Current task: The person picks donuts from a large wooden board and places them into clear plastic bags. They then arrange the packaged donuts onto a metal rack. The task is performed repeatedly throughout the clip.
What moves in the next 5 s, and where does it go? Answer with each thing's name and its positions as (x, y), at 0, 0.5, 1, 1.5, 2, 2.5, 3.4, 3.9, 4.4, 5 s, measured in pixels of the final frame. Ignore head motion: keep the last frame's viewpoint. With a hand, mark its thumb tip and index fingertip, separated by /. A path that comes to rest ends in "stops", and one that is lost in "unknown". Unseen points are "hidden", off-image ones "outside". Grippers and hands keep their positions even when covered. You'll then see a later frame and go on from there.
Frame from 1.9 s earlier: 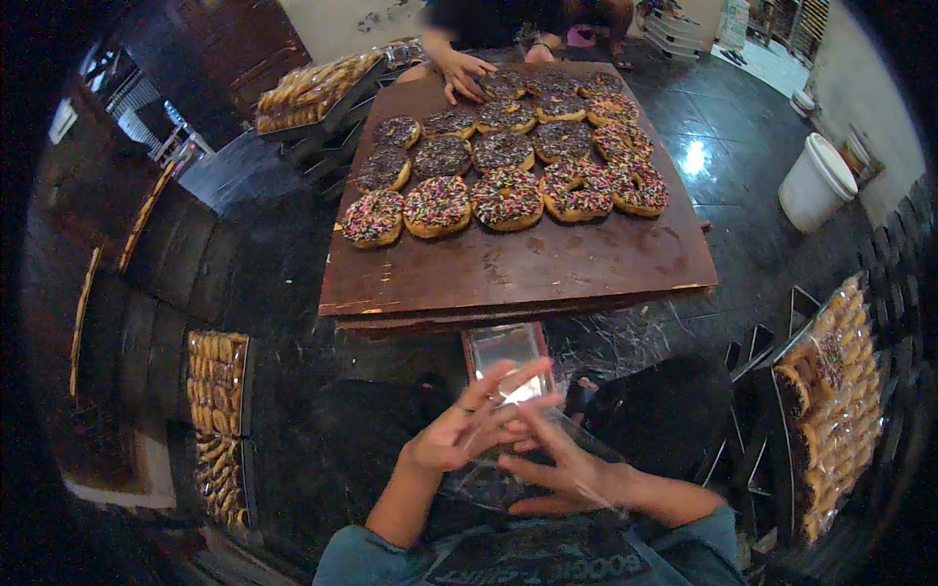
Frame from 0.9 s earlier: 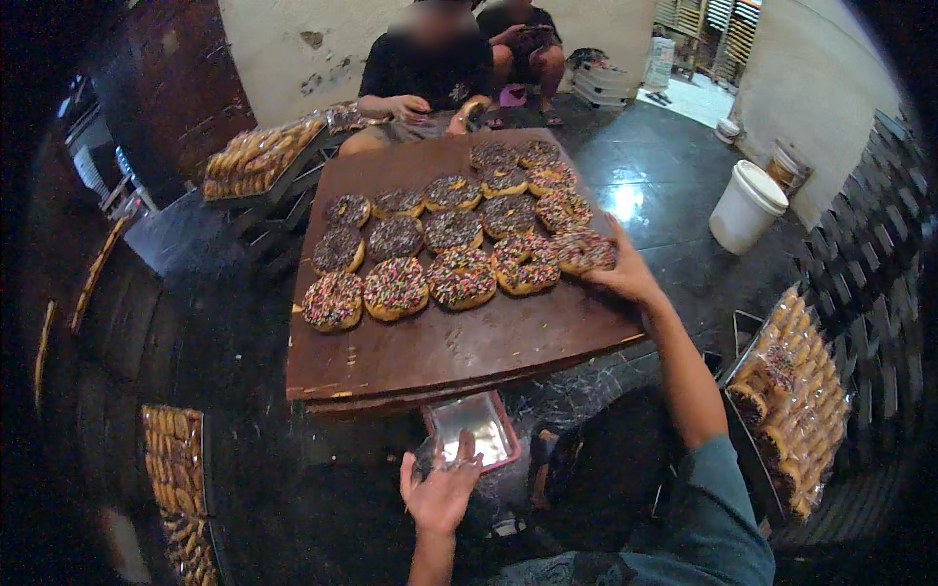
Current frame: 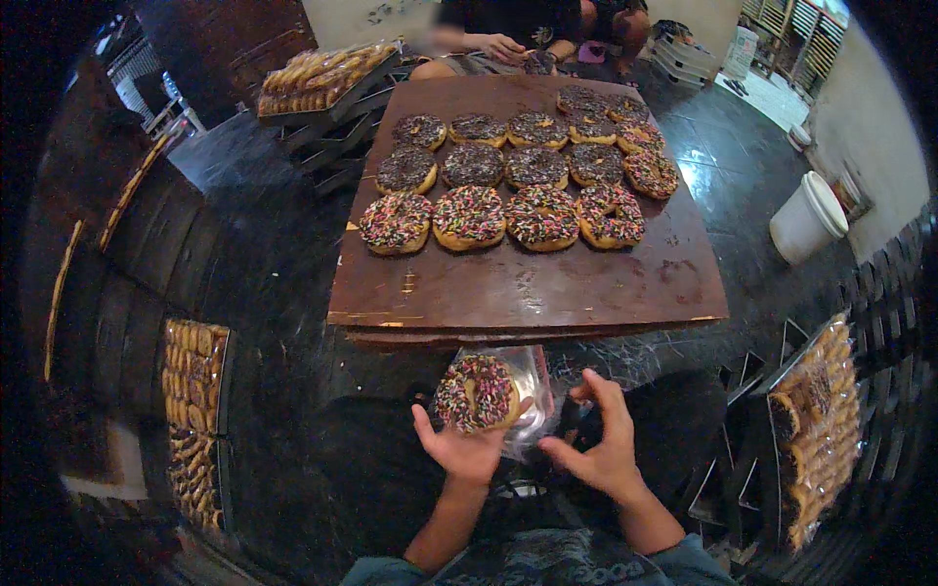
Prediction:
rainbow sprinkle donut: (476, 394) (503, 404) (481, 405) (475, 410) (579, 450) (595, 468) (581, 446) (753, 479) (842, 423) hidden
clear plastic bag: (498, 401) (493, 402) (479, 408) (478, 409) (558, 440) (585, 449) (573, 438) (724, 461) (832, 414) hidden
left hand: (410, 405)/(465, 365) (437, 405)/(490, 384) (449, 402)/(477, 381) (418, 406)/(477, 383) (503, 424)/(516, 404) (554, 422)/(552, 408) (533, 435)/(528, 438) (556, 480)/(570, 462) (553, 449)/(560, 434) (500, 441)/(507, 426)
right hand: (537, 445)/(571, 374) (493, 461)/(487, 446) (494, 485)/(499, 473) (599, 419)/(600, 407) (608, 437)/(609, 431) (621, 428)/(620, 428) (611, 450)/(613, 449) (763, 490)/(739, 419) (813, 428)/(853, 397) (629, 479)/(627, 442)

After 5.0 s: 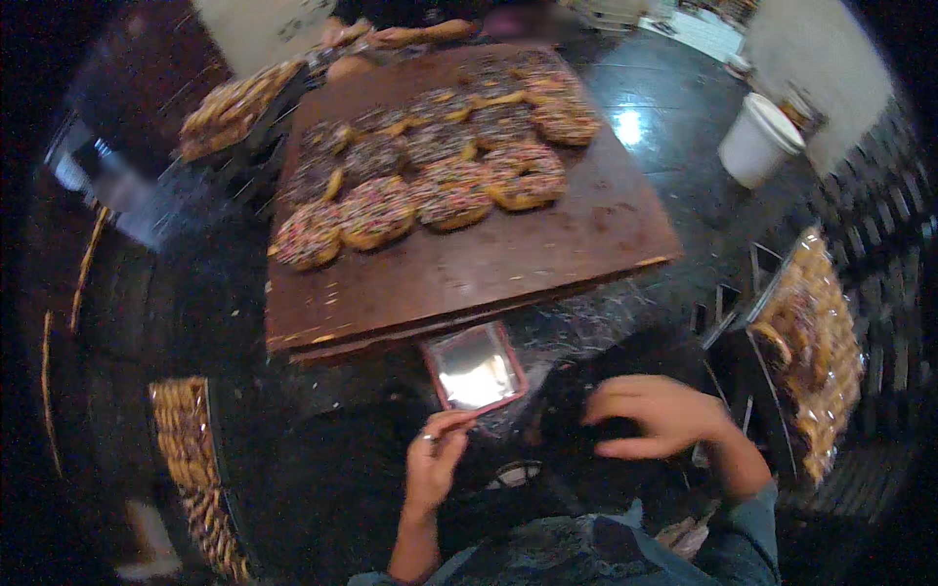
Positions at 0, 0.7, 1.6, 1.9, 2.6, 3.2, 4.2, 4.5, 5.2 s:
rainbow sprinkle donut: (523, 176) (523, 176) (523, 176) (523, 176) (523, 176) (523, 176) (519, 416) (427, 390) (429, 385)
clear plastic bag: hidden hidden (526, 470) (527, 469) (490, 410) (507, 404) (443, 372) (436, 388) (426, 393)
left hand: (464, 434)/(469, 417) (485, 435)/(484, 417) (486, 492)/(505, 382) (430, 517)/(464, 385) (426, 473)/(413, 369) (414, 412)/(428, 357) (394, 388)/(430, 359) (364, 401)/(397, 355) (380, 409)/(422, 366)
right hand: (611, 450)/(602, 409) (467, 358)/(465, 355) (540, 506)/(519, 476) (521, 512)/(509, 463) (503, 455)/(461, 418) (523, 452)/(483, 415) (570, 432)/(520, 294) (461, 429)/(457, 329) (452, 467)/(438, 449)

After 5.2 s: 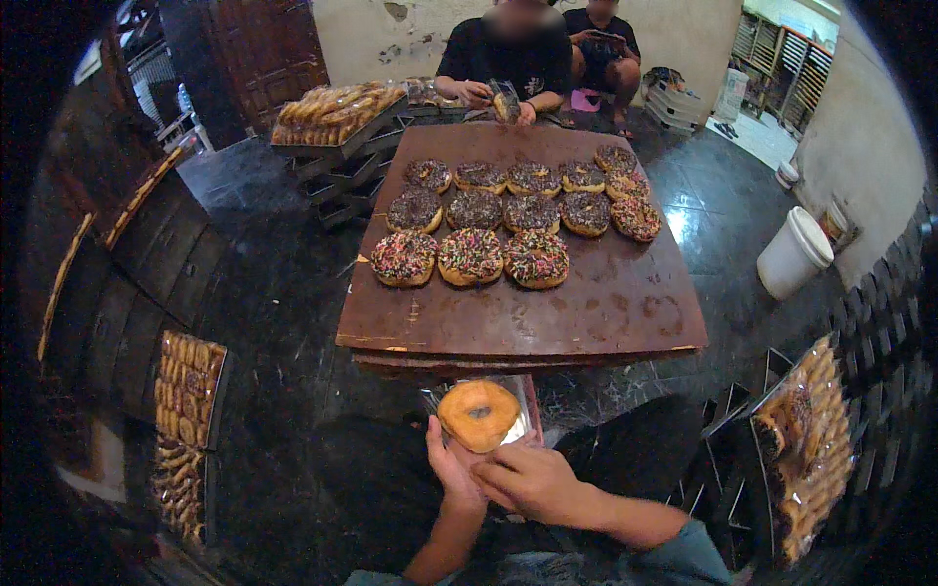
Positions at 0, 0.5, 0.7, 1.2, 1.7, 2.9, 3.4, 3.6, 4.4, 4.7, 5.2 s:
rainbow sprinkle donut: (478, 413) (480, 423) (479, 427) (535, 442) (579, 489) (587, 469) (838, 514) (874, 473) hidden hidden hidden
clear plastic bag: (476, 418) (479, 428) (481, 437) (523, 444) (586, 472) (588, 468) (841, 513) (878, 471) hidden hidden hidden
left hand: (429, 422)/(473, 396) (452, 422)/(477, 401) (439, 422)/(481, 405) (478, 433)/(518, 419) (547, 446)/(549, 438) (544, 469)/(551, 465) (530, 486)/(538, 470) (537, 470)/(544, 454) (509, 478)/(519, 465) (497, 465)/(504, 452) (511, 468)/(515, 455)
right hand: (484, 483)/(477, 465) (496, 519)/(493, 504) (587, 493)/(574, 480) (584, 466)/(590, 461) (628, 449)/(629, 445) (640, 489)/(632, 451) unknown

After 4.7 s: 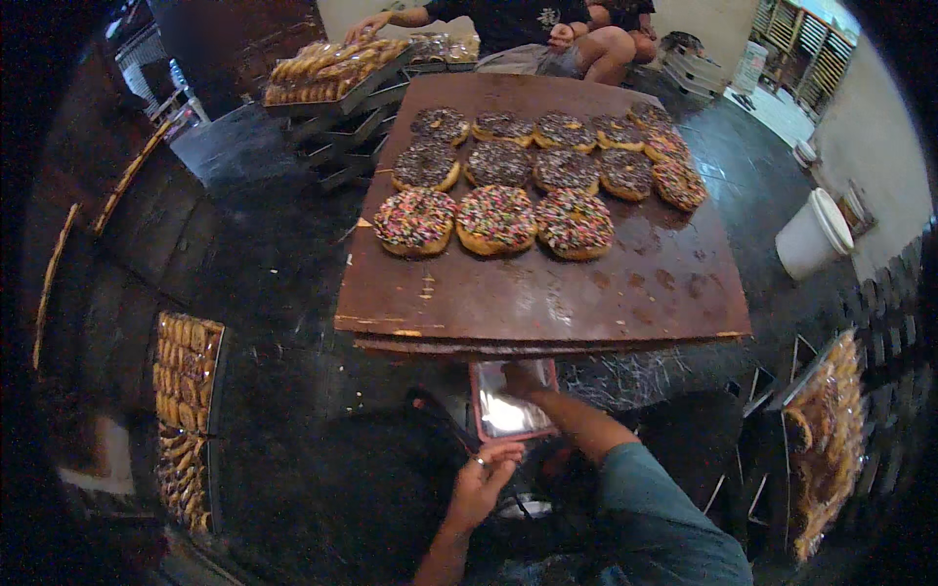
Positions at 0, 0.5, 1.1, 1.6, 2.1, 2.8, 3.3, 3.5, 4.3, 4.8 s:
clear plastic bag: hidden hidden hidden hidden hidden (510, 433) (576, 492) (586, 503) (575, 467) (526, 349)
left hand: (513, 462)/(519, 446) (528, 463)/(531, 448) (529, 466)/(530, 449) (527, 469)/(529, 451) (529, 466)/(529, 448) (506, 445)/(527, 439) (536, 481)/(557, 398) (532, 507)/(558, 398) (516, 482)/(538, 412) (441, 482)/(444, 374)
right hand: (498, 388)/(501, 370) (508, 396)/(507, 374) (491, 384)/(486, 373) (486, 385)/(480, 379) (495, 388)/(488, 376) (521, 433)/(497, 428) (574, 530)/(547, 491) (563, 531)/(568, 494) (537, 503)/(528, 449) (583, 435)/(574, 376)

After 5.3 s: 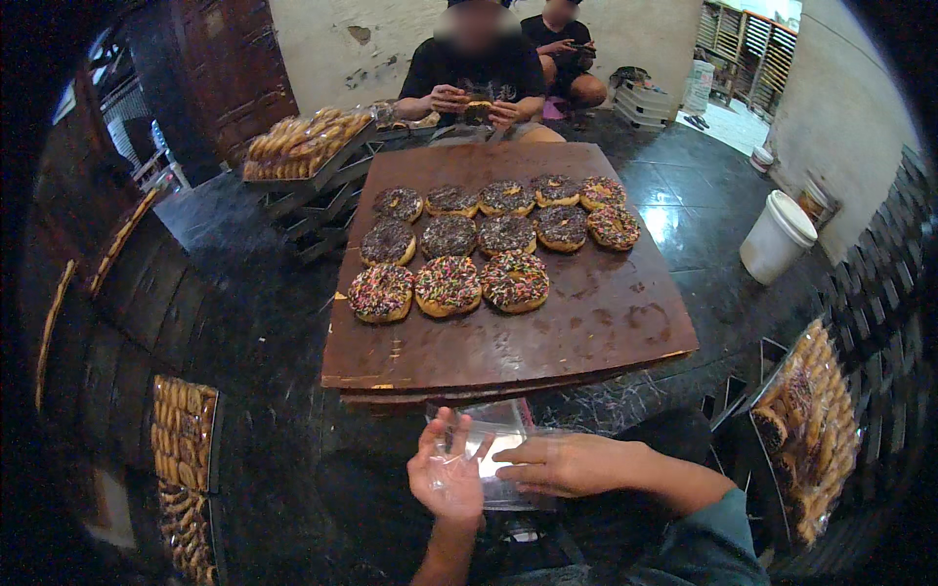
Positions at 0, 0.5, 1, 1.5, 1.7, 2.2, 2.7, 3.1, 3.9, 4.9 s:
rainbow sprinkle donut: (514, 281) (511, 279) (511, 459) (457, 458) (450, 443) (455, 442) (473, 455) (510, 471) (580, 507) (553, 477)
clear plastic bag: (491, 461) (441, 436) (454, 446) (472, 457) (459, 448) (449, 445) (475, 459) (503, 469) (579, 484) (555, 471)
left hand: (418, 451)/(436, 424) (409, 440)/(430, 420) (413, 436)/(439, 413) (376, 456)/(418, 404) (390, 460)/(428, 439) (412, 460)/(443, 422) (431, 458)/(480, 434) (456, 460)/(498, 439) (546, 460)/(546, 453) (514, 476)/(513, 475)
right hand: (529, 494)/(501, 472) (512, 309)/(537, 232) (540, 494)/(523, 378) (507, 457)/(509, 420) (474, 441)/(464, 429) (481, 528)/(472, 510) (570, 474)/(569, 464) (543, 497)/(541, 489) (617, 461)/(616, 458) (590, 485)/(594, 484)

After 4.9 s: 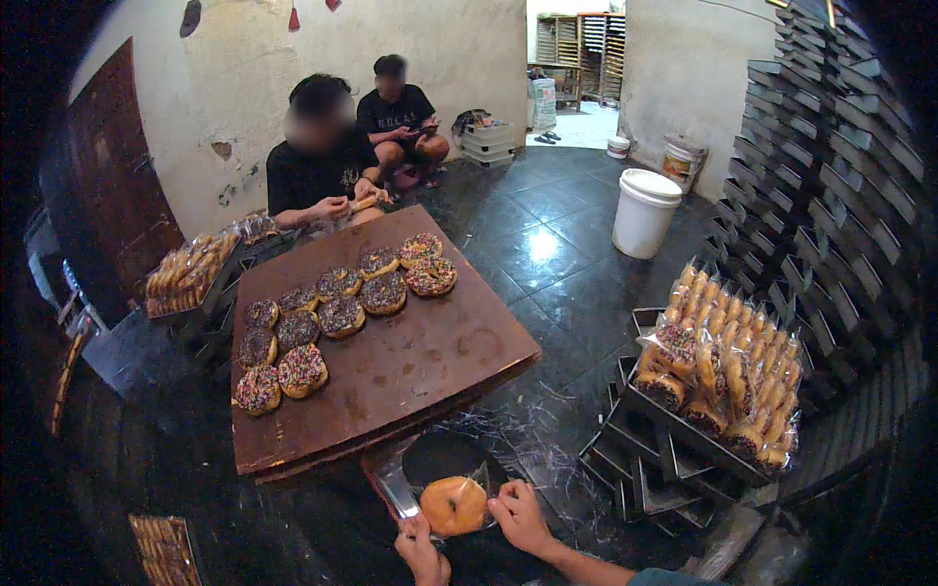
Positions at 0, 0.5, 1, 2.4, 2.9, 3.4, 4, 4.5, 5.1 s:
rainbow sprinkle donut: (453, 505) (520, 488) (557, 483) (754, 389) hidden hidden hidden (761, 391) (761, 391)
clear plastic bag: (453, 500) (526, 479) (559, 475) (755, 387) hidden hidden hidden (761, 388) (761, 388)
clear plastic bag: hidden hidden hidden hidden hidden hidden hidden (416, 481) (422, 512)
left hand: (420, 514)/(420, 514) (477, 530)/(487, 514) (485, 528)/(485, 508) (431, 523)/(439, 512) (418, 555)/(415, 537) (399, 561)/(392, 537) (407, 563)/(394, 517) (416, 544)/(415, 521) (371, 518)/(369, 479)
right hand: (490, 503)/(495, 501) (575, 479)/(520, 440) (616, 469)/(556, 436) (734, 411)/(755, 364) (726, 446)/(749, 377) (420, 505)/(420, 496) (430, 519)/(431, 513) (416, 502)/(419, 501) (458, 556)/(417, 548)

